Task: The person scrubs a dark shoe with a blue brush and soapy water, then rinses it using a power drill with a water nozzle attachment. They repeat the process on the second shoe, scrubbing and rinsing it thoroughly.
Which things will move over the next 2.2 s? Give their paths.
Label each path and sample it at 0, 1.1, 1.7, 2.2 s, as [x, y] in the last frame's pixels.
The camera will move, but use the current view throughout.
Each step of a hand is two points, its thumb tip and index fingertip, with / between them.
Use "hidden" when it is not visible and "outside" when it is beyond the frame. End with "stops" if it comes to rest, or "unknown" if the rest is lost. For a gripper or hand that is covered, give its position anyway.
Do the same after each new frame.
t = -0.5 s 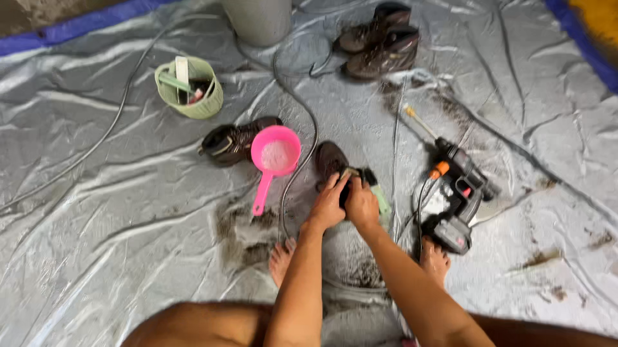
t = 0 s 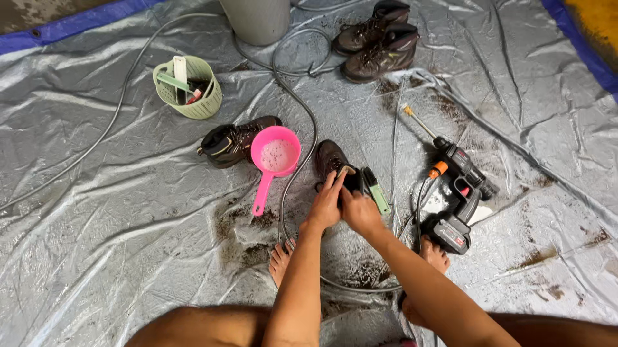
blue scrubbing brush: hidden [346, 190] [353, 194] [359, 198]
left hand: [333, 208]/[344, 172] [350, 212]/[344, 172] [354, 212]/[347, 171] [362, 210]/[350, 167]
right hand: [345, 204]/[339, 190] [355, 200]/[350, 195] [358, 192]/[352, 183] [364, 199]/[364, 201]

